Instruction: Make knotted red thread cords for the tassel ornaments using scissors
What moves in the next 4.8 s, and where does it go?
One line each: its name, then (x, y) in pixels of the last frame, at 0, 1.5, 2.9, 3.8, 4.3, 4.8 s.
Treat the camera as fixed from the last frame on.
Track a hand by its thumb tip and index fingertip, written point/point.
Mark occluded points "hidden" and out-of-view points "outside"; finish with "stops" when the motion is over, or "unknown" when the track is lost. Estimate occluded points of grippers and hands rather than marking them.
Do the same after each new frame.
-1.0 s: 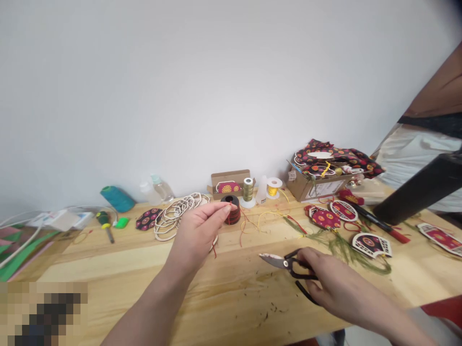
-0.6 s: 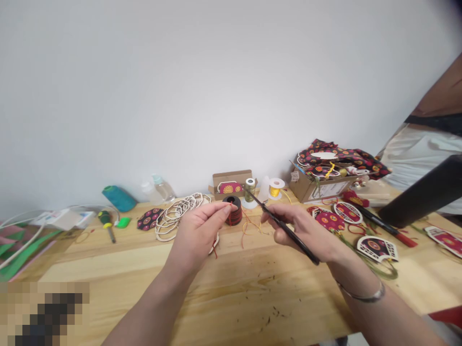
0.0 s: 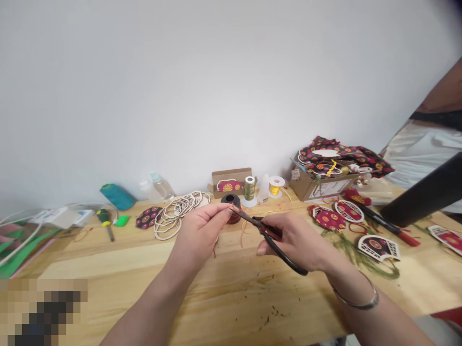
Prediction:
black scissors: (267, 235) (265, 232) (267, 226) (293, 260) stops
short red cord: (214, 250) (231, 210) (229, 205) (216, 247) stops
right hand: (253, 245)/(269, 244) (251, 245)/(269, 240) (254, 239)/(274, 236) (276, 213)/(272, 215) (237, 202)/(238, 205) (233, 218)/(235, 226)

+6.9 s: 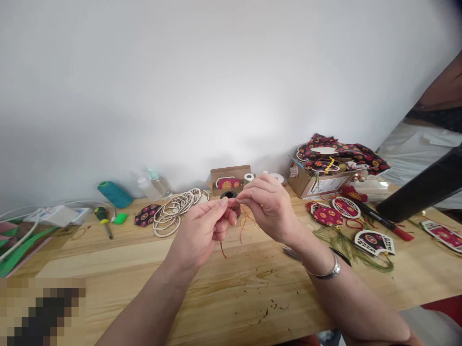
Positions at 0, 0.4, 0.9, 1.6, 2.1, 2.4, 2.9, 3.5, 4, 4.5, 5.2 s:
short red cord: (222, 246) (224, 246) (222, 242) (241, 203) (254, 191) (260, 183) (257, 189) (239, 215) (229, 224) (218, 194) (203, 263)
left hand: (231, 198)/(238, 212) (237, 204)/(240, 213) (233, 202)/(236, 216) (239, 207)/(243, 221) (239, 205)/(246, 206) (231, 200)/(236, 200) (216, 197)/(218, 188) (239, 207)/(242, 214) (230, 195)/(231, 198) (215, 189)/(219, 193) (212, 209)/(225, 211)
right hand: (242, 195)/(239, 204) (245, 193)/(240, 204) (237, 199)/(234, 198) (239, 193)/(243, 201) (264, 175)/(266, 179) (267, 173)/(269, 177) (267, 175)/(266, 180) (246, 221)/(245, 238) (244, 255)/(249, 273) (243, 219)/(244, 220) (234, 213)/(235, 182)

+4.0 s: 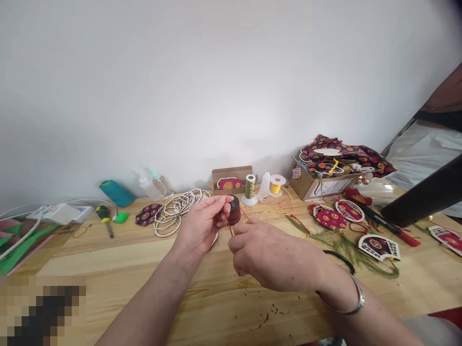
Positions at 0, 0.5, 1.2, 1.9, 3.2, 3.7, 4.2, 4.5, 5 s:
black scissors: (336, 259) (336, 259) (336, 259) (336, 259) (336, 259) (312, 262) (311, 264) (294, 250) (266, 227)
short red cord: (230, 226) (220, 195) (204, 267) (220, 258) (221, 244) (218, 239) (215, 240) (213, 241) (223, 199)
left hand: (231, 197)/(233, 200) (217, 190)/(221, 194) (213, 211)/(226, 214) (245, 218)/(250, 226) (238, 206)/(239, 206) (234, 203)/(236, 205) (229, 199)/(231, 200) (227, 197)/(229, 200) (224, 196)/(225, 198)
right hand: (246, 258)/(250, 277) (244, 221)/(246, 221) (235, 214)/(236, 183) (240, 213)/(242, 219) (251, 186)/(247, 192) (332, 271)/(314, 261) (337, 274)/(321, 265) (286, 267)/(285, 251) (279, 231)/(258, 250)

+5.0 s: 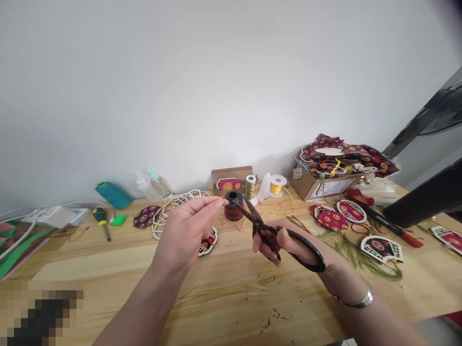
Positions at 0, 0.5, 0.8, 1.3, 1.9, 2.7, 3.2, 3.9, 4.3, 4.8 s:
black scissors: (270, 235) (273, 236) (274, 236) (277, 236) (278, 236) (275, 254) (279, 239) (294, 253) stops
short red cord: (224, 203) (218, 246) (220, 247) (221, 249) (220, 249) (220, 196) (216, 195) (215, 197) (210, 247) (215, 241)
left hand: (224, 200)/(226, 201) (232, 205)/(233, 208) (235, 208)/(237, 211) (239, 212)/(242, 213) (239, 212)/(242, 211) (217, 196)/(220, 195) (214, 197)/(216, 197) (212, 196)/(218, 195) (216, 199)/(220, 196) (224, 196)/(225, 198)
right hand: (283, 238)/(260, 255) (279, 239)/(259, 256) (280, 242)/(261, 256) (275, 245)/(259, 252) (262, 246)/(268, 252) (263, 281)/(272, 272) (284, 241)/(286, 240) (254, 226)/(250, 228) (253, 223)/(250, 227) (239, 205)/(242, 209)

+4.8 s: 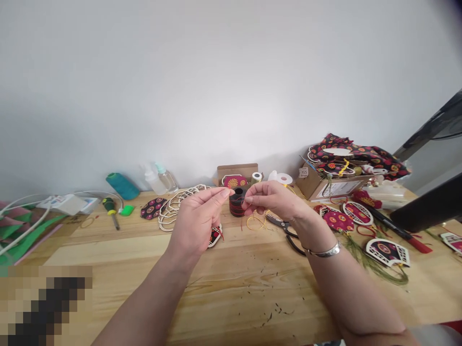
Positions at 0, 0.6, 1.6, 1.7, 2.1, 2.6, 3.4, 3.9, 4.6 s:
short red cord: (220, 233) (224, 235) (229, 235) (229, 235) (229, 234) (228, 233) (232, 239) stops
left hand: (231, 189)/(231, 192) (238, 195)/(241, 198) (246, 200)/(247, 204) (242, 198)/(243, 200) (238, 194)/(238, 195) (242, 198)/(245, 201) (245, 198)/(242, 211) (237, 194)/(237, 204) (243, 198)/(243, 210)
right hand: (244, 199)/(247, 203) (252, 203)/(241, 195) (253, 194)/(247, 188) (252, 193)/(248, 188) (246, 207)/(240, 203) (249, 198)/(245, 201) (248, 197)/(243, 201) (265, 184)/(262, 191) (247, 197)/(245, 207)

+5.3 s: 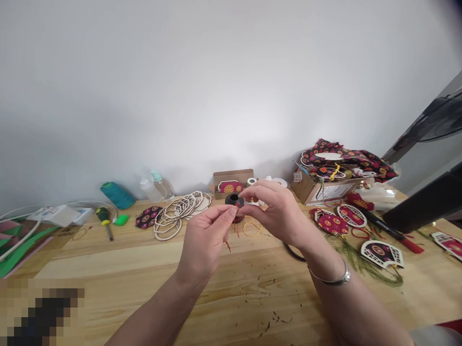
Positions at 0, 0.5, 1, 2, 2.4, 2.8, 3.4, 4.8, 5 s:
short red cord: (227, 244) (230, 247) (233, 250) (253, 197) (244, 200) (246, 211) (230, 223) (227, 232) (227, 232)
left hand: (234, 207)/(238, 210) (243, 211)/(245, 212) (237, 208)/(233, 232) (243, 208)/(248, 209) (227, 202)/(231, 196) (247, 211)/(261, 229) (228, 201)/(234, 206) (230, 198)/(232, 200) (230, 197)/(234, 200)
right hand: (237, 208)/(240, 202) (238, 214)/(239, 208) (239, 202)/(246, 211) (274, 175)/(277, 187) (267, 174)/(270, 185) (251, 187)/(256, 196) (238, 243)/(235, 256) (238, 168)/(237, 172) (254, 159)/(254, 166)

